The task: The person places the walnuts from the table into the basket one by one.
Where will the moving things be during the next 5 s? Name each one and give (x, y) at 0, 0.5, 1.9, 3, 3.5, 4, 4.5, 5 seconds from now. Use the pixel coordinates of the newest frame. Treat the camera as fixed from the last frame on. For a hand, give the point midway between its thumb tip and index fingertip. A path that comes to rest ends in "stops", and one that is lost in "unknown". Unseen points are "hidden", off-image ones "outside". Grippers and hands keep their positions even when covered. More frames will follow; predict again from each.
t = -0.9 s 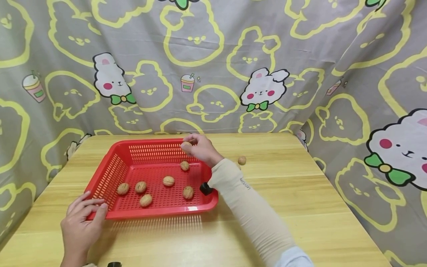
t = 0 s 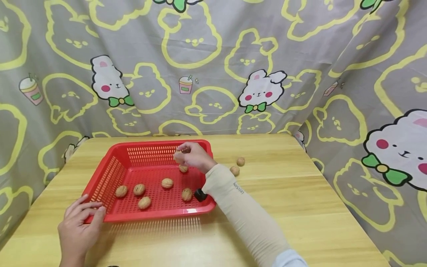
brown walnut: (179, 156) (190, 178) stops
brown walnut: (240, 161) (240, 161) (240, 161) (240, 163) (242, 162) (240, 156) (236, 151) (227, 146)
right hand: (174, 153) (176, 152) (228, 143) (241, 161) (243, 160) (240, 158) (232, 151) (223, 147)

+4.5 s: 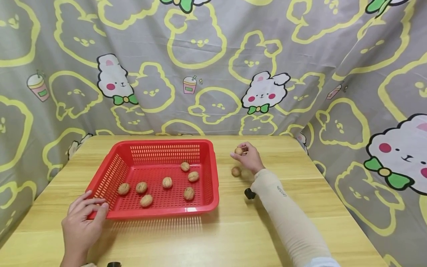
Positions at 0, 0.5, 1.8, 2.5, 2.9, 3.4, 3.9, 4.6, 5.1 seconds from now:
brown walnut: (239, 151) (231, 146) (188, 142) (177, 151) (179, 153) (170, 196) stops
right hand: (235, 152) (226, 147) (183, 136) (173, 148) (173, 151) (177, 150) (184, 144) (204, 140) (225, 149)

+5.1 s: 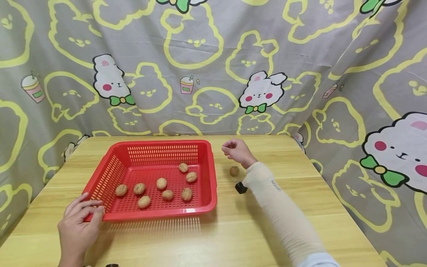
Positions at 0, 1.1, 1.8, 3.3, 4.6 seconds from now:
brown walnut: (234, 171) (235, 170) (232, 153) (208, 133) (181, 153)
right hand: (223, 148) (234, 166) (233, 153) (204, 131) (175, 151)

